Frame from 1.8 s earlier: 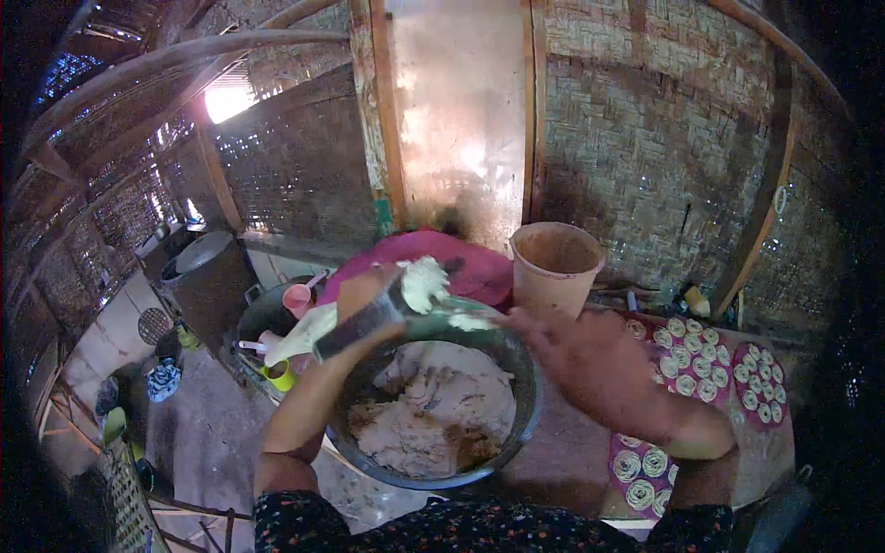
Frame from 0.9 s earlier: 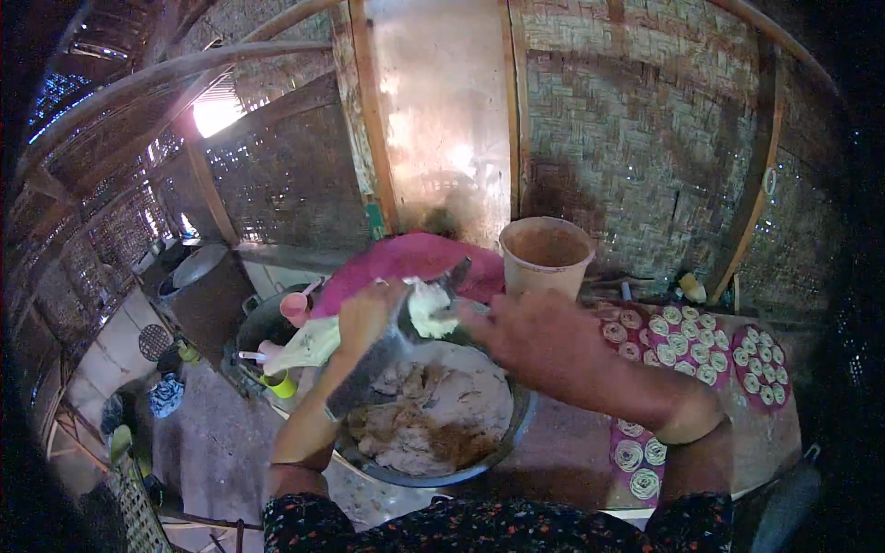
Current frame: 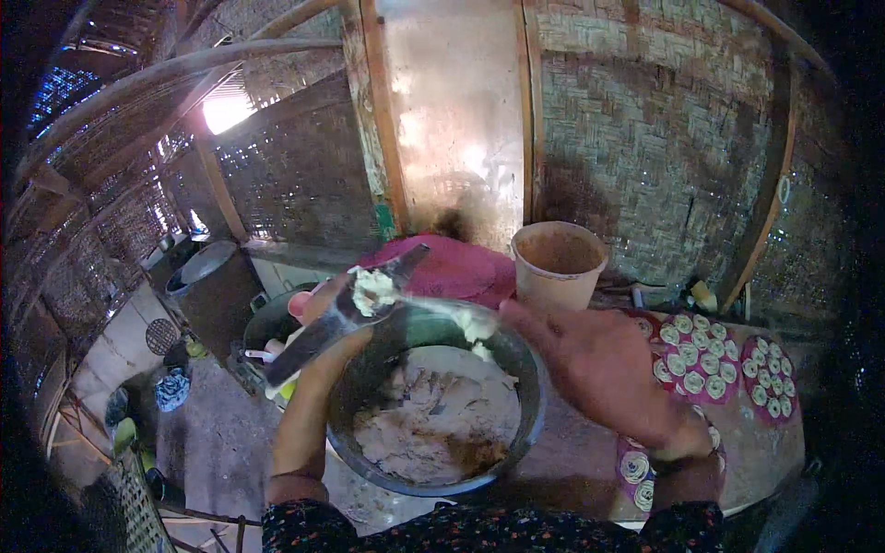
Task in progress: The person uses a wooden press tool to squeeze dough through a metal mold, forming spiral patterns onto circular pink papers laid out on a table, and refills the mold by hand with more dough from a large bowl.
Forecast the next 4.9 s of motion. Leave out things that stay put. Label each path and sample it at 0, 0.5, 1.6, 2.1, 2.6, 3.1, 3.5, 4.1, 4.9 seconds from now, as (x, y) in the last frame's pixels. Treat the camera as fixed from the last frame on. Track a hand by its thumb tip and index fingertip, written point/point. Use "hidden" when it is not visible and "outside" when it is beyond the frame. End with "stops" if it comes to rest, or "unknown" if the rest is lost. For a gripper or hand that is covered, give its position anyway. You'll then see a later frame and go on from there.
dark wooden press handle with brass mold: (359, 300) (368, 294) (165, 416) (168, 450) (184, 526) (348, 501) (575, 388) (690, 467) (574, 487)
light wooden press handle with white plunger: (281, 376) (301, 353) (255, 374) (293, 443) (302, 505) (494, 517) (697, 434) (721, 450) (596, 458)
wooden dough spatula: (456, 312) (447, 297) (499, 407) (499, 407) (499, 407) (499, 407) hidden hidden hidden
round pink sheet: (643, 473) (643, 473) (643, 473) (643, 473) (643, 473) (643, 473) (643, 473) (643, 473) (692, 455)
left hand: (398, 310)/(377, 283) (397, 296)/(370, 264) (148, 433)/(135, 403) (139, 438)/(141, 403) (142, 514)/(148, 495) (305, 503)/(336, 497) (596, 405)/(577, 395) (704, 502)/(704, 474) (590, 494)/(576, 468)
right hand: (544, 349)/(513, 320) (490, 348)/(475, 316) (543, 486)/(548, 477) (553, 442)/(557, 433) (520, 435)/(524, 424) (544, 444)/(544, 413) (712, 432)/(681, 444) (720, 495)/(739, 443) (730, 479)/(736, 473)

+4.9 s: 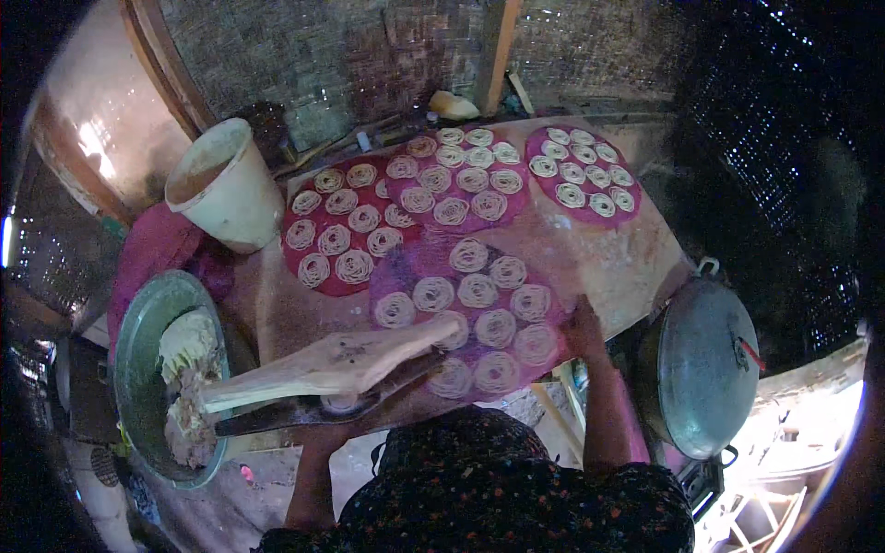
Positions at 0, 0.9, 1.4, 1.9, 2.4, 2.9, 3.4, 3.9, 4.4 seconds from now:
dark wooden press handle with brass mold: (339, 406) (450, 269) (446, 252) (449, 245) (435, 248) (432, 266) (426, 291) (432, 294) (408, 298)
light wooden press handle with white plunger: (346, 364) (472, 244) (456, 222) (462, 212) (450, 226) (444, 231) (436, 260) (441, 263) (415, 273)
round pink sheet: (470, 315) (491, 314) stops
left hand: (359, 407)/(332, 382) (392, 162)/(372, 140) (397, 162)/(398, 171) (397, 140)/(398, 154) (391, 168)/(387, 171) (384, 165)/(382, 169) (379, 205)/(370, 207) (369, 194)/(368, 204) (345, 213)/(346, 222)
right hand: (569, 312)/(575, 302) (505, 337)/(496, 278) (479, 265)/(483, 280) (489, 257)/(489, 271) (482, 264)/(485, 270) (484, 281)/(481, 291) (477, 296)/(483, 301) (481, 302)/(483, 308) (453, 314)/(456, 312)

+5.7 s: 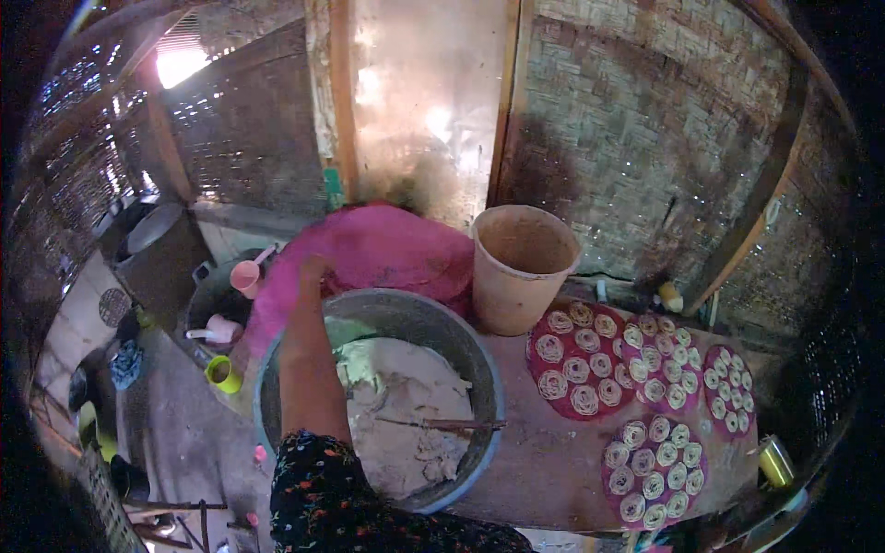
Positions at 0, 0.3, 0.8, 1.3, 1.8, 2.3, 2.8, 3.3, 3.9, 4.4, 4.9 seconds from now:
dark wooden press handle with brass mold: (788, 473) (794, 488) (785, 457) (779, 470) (788, 492) hidden hidden (776, 511) (686, 483) (648, 467) (656, 466)
light wooden press handle with white plunger: hidden hidden hidden hidden hidden hidden hidden hidden (715, 477) (666, 456) (672, 456)
round pink sheet: (376, 252) (396, 254) (392, 249) (381, 247) (531, 259) (738, 427) (679, 467) (661, 471) stops
left hand: (319, 268)/(316, 271) (337, 265)/(330, 266) (329, 255)/(322, 256) (303, 221)/(302, 210) (560, 170)/(585, 148) (769, 392)/(783, 343) (644, 453)/(649, 422) (615, 458)/(622, 430) (701, 374)/(733, 399) (617, 382)/(641, 393) (623, 377)/(645, 392)
right hand: (638, 435)/(625, 421) (638, 445)/(629, 434) (636, 448)/(626, 436) (648, 463)/(635, 444) outside/(747, 503) unknown

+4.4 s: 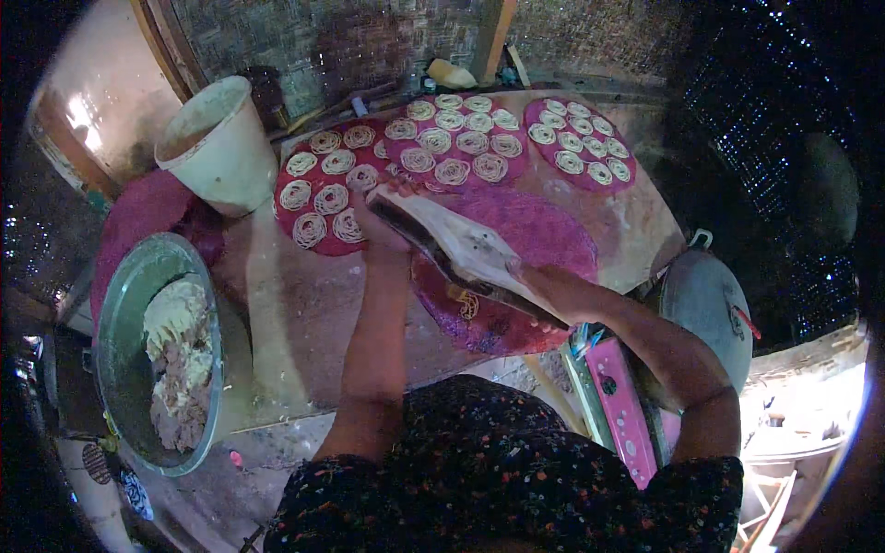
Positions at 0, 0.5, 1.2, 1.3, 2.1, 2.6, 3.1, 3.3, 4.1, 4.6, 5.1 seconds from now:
dark wooden press handle with brass mold: (456, 274) (455, 270) (448, 285) (451, 270) (431, 233) (434, 238) (431, 229) (446, 215) (441, 213) (424, 218) (285, 302)
light wooden press handle with white plunger: (477, 249) (476, 247) (464, 259) (466, 242) (445, 209) (448, 216) (442, 206) (454, 193) (454, 197) (433, 198) (290, 260)
left hand: (348, 189)/(388, 185) (339, 180)/(377, 182) (342, 199)/(373, 201) (331, 184)/(364, 180) (320, 163)/(342, 167) (327, 177)/(349, 179) (317, 159)/(348, 161) (336, 162)/(357, 166) (340, 157)/(361, 163) (329, 160)/(346, 171) (354, 302)/(339, 268)
right hand: (520, 264)/(519, 302) (526, 266)/(533, 310) (510, 281)/(511, 316) (515, 247)/(514, 291) (484, 224)/(510, 256) (490, 231)/(508, 252) (489, 206)/(498, 248) (490, 189)/(509, 227) (501, 217)/(499, 207) (469, 210)/(486, 219) (393, 213)/(406, 219)

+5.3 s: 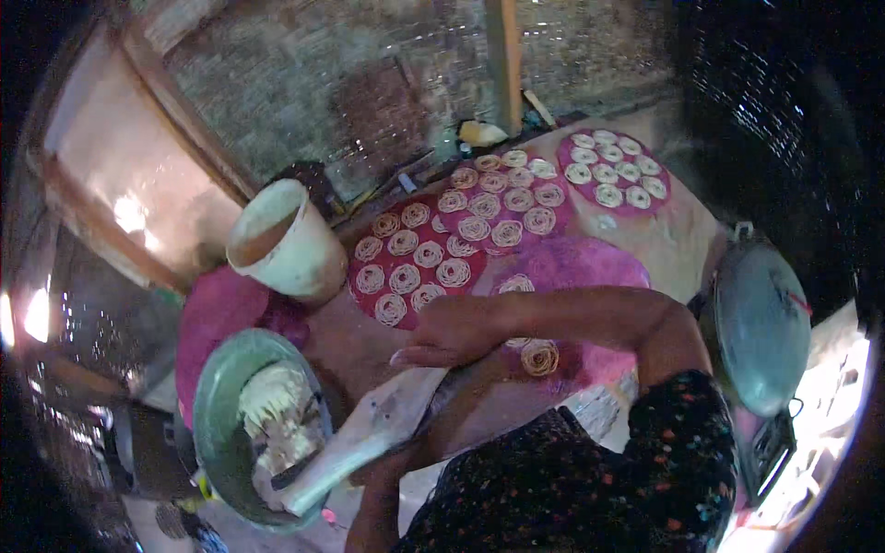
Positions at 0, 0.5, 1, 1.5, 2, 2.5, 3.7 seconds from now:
dark wooden press handle with brass mold: (401, 437) (190, 407) (183, 467) (131, 440) (151, 435) (149, 445) (182, 412)
light wooden press handle with white plunger: (376, 426) (193, 547) (217, 347) (164, 435) (162, 418) hidden (138, 435)
wooden dough spatula: hidden hidden (283, 430) (279, 435) (250, 413) (256, 438) (120, 455)
left hand: (426, 436)/(416, 416) (255, 450)/(245, 440) (200, 453)/(200, 447) (145, 429)/(143, 421) (160, 423)/(154, 416) (156, 424)/(147, 416) (158, 386)/(153, 388)
right hand: (406, 362)/(427, 358) (218, 532)/(185, 514) (201, 224)/(204, 243) (314, 417)/(312, 404) (284, 402)/(280, 395) (292, 425)/(289, 409) (170, 428)/(148, 415)

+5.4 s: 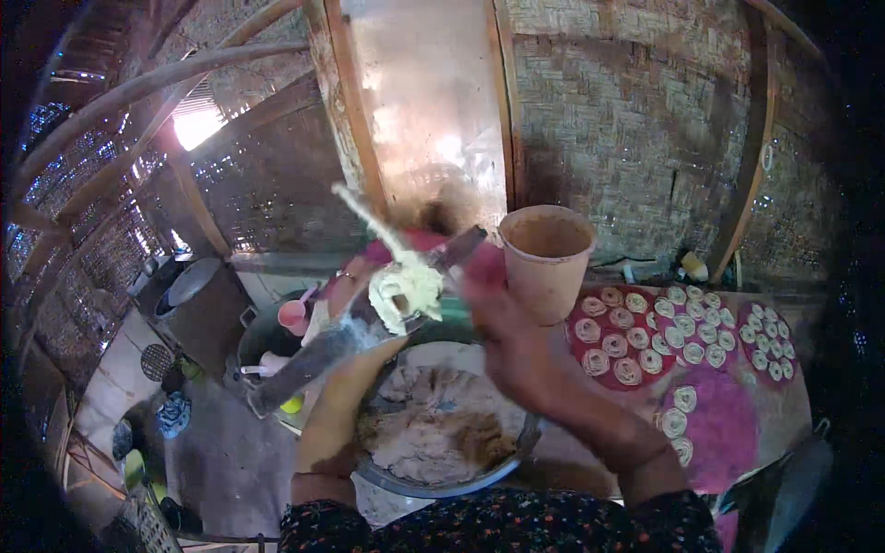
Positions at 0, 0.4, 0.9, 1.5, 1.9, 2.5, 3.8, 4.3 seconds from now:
dark wooden press handle with brass mold: (387, 307) (350, 294) (317, 297) (308, 327) (475, 374) (703, 422) (730, 437) (732, 435)
light wooden press handle with white plunger: (318, 325) (283, 329) (277, 292) (430, 386) (665, 370) (710, 401) (751, 427) (751, 425)
wooden dough spatula: (401, 252) (415, 288) (410, 324) hidden hidden (483, 390) stops
left hand: (408, 296)/(390, 273) (372, 303)/(341, 265) (338, 295)/(325, 277) (289, 309)/(305, 305) (450, 349)/(443, 323) (722, 468)/(736, 443) (708, 356)/(727, 362) (704, 359)/(723, 365)
right hand: (488, 329)/(474, 305) (473, 348)/(455, 320) (473, 363)/(457, 351) (478, 357)/(429, 377) (703, 378)/(632, 382) (707, 466)/(724, 399) (767, 460)/(747, 487) (769, 452)/(753, 481)

